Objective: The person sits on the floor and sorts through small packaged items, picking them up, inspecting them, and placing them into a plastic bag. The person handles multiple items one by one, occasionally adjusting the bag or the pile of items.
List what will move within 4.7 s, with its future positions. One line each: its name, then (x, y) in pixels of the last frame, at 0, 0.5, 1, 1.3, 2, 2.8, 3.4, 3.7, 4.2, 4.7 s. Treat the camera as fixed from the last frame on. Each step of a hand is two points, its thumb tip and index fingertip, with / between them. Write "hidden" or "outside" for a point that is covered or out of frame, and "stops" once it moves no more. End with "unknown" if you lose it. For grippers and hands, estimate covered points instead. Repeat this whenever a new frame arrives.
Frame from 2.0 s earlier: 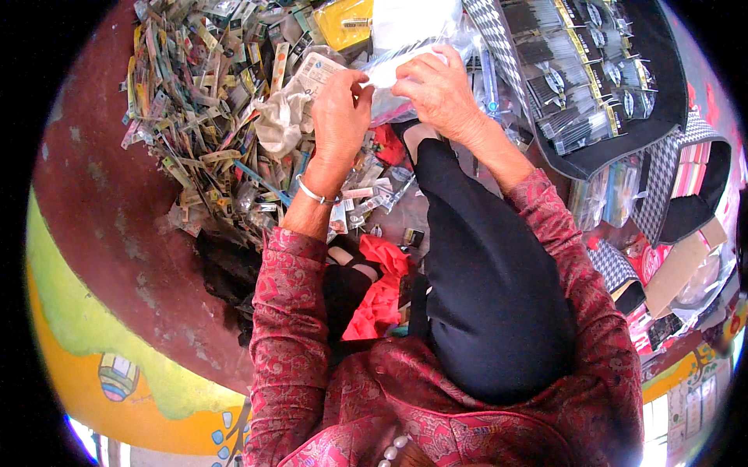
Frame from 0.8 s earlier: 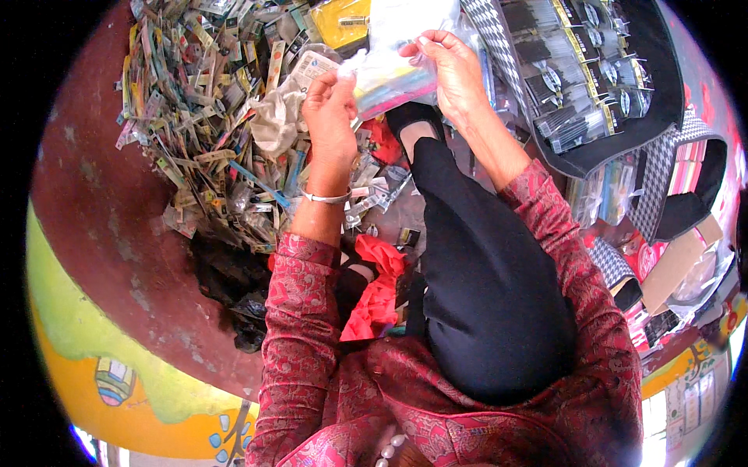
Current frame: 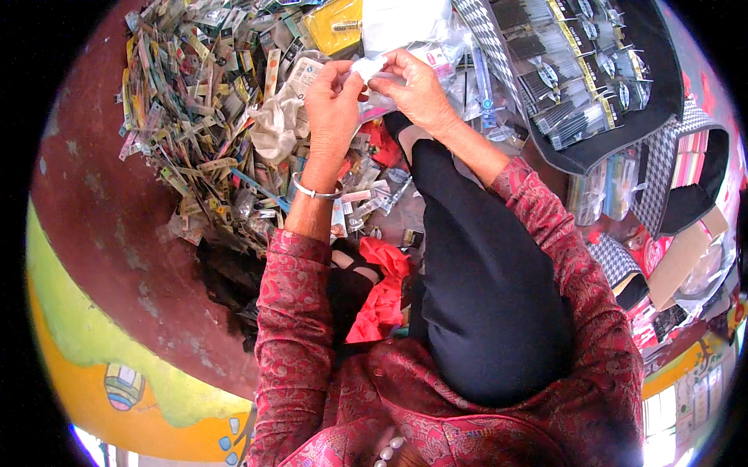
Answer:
left hand: (361, 75)/(361, 70) (368, 72)/(367, 77) (374, 83)/(374, 76) (375, 80)/(375, 78) (354, 88)/(357, 58) (328, 80)/(331, 67) (382, 92)/(380, 70) (376, 81)/(380, 79) (358, 78)/(363, 70) (358, 86)/(362, 89)
right hand: (372, 81)/(376, 69) (385, 83)/(373, 64) (397, 73)/(389, 67) (392, 73)/(385, 56) (382, 84)/(375, 76) (427, 107)/(429, 99) (389, 77)/(389, 75) (405, 61)/(397, 52) (388, 78)/(385, 77) (397, 61)/(394, 61)

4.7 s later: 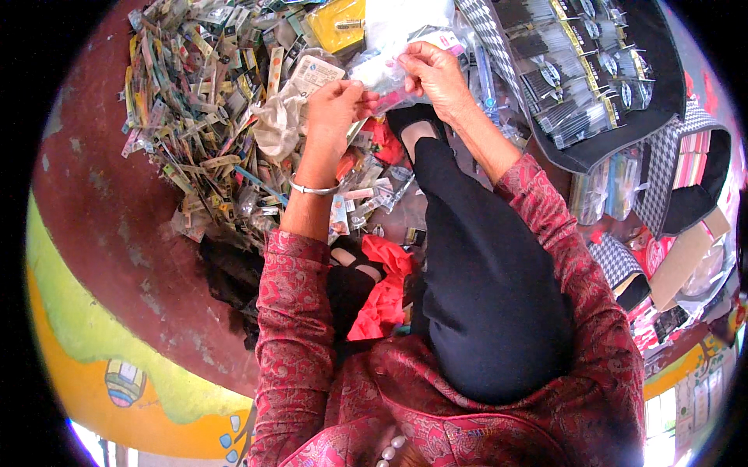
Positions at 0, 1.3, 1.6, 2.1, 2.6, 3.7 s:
left hand: (361, 83)/(365, 87) (357, 93)/(363, 97) (369, 91)/(370, 90) (372, 69)/(374, 67) (369, 75)/(362, 51) (388, 79)/(393, 82)
right hand: (400, 60)/(397, 59) (429, 66)/(429, 68) (398, 68)/(390, 63) (391, 82)/(385, 73) (391, 76)/(403, 86) (398, 79)/(408, 71)

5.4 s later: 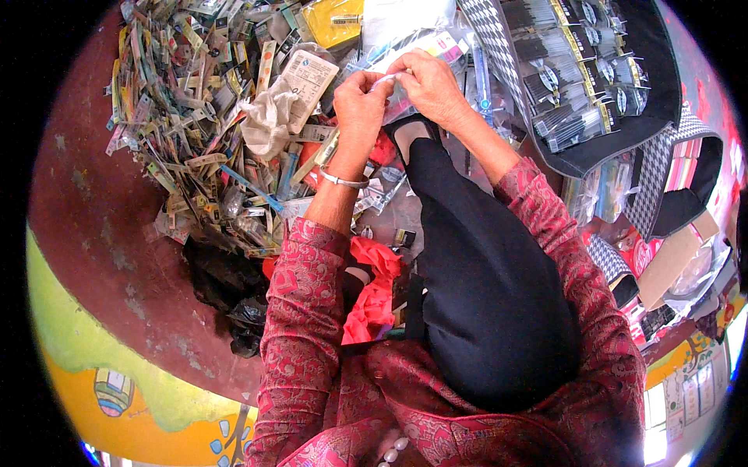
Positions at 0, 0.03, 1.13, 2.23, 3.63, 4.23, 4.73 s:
clear plastic bag of colorful packaged items: (407, 68) (407, 68) (409, 78) (411, 71) (365, 113) (616, 221) (589, 178)
left hand: (389, 80)/(385, 81) (389, 80)/(386, 81) (394, 87)/(396, 86) (386, 84)/(388, 85) (309, 307)/(313, 293) (307, 309)/(307, 297) (334, 327)/(332, 312)
right hand: (403, 74)/(398, 68) (404, 74)/(399, 69) (401, 79)/(398, 67) (408, 87)/(412, 87) (378, 113)/(385, 106) (628, 216)/(628, 210) (593, 178)/(598, 181)

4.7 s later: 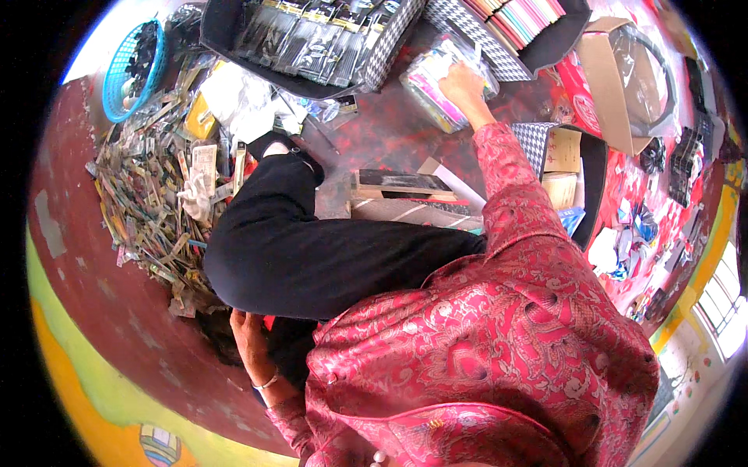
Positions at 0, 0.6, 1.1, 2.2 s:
left hand: (257, 302)/(260, 297) (199, 315)/(191, 299) (184, 327)/(198, 323) (156, 359)/(149, 345)
right hand: (442, 79)/(455, 78) (444, 40)/(447, 43) (101, 211)/(111, 199) (126, 301)/(128, 306)

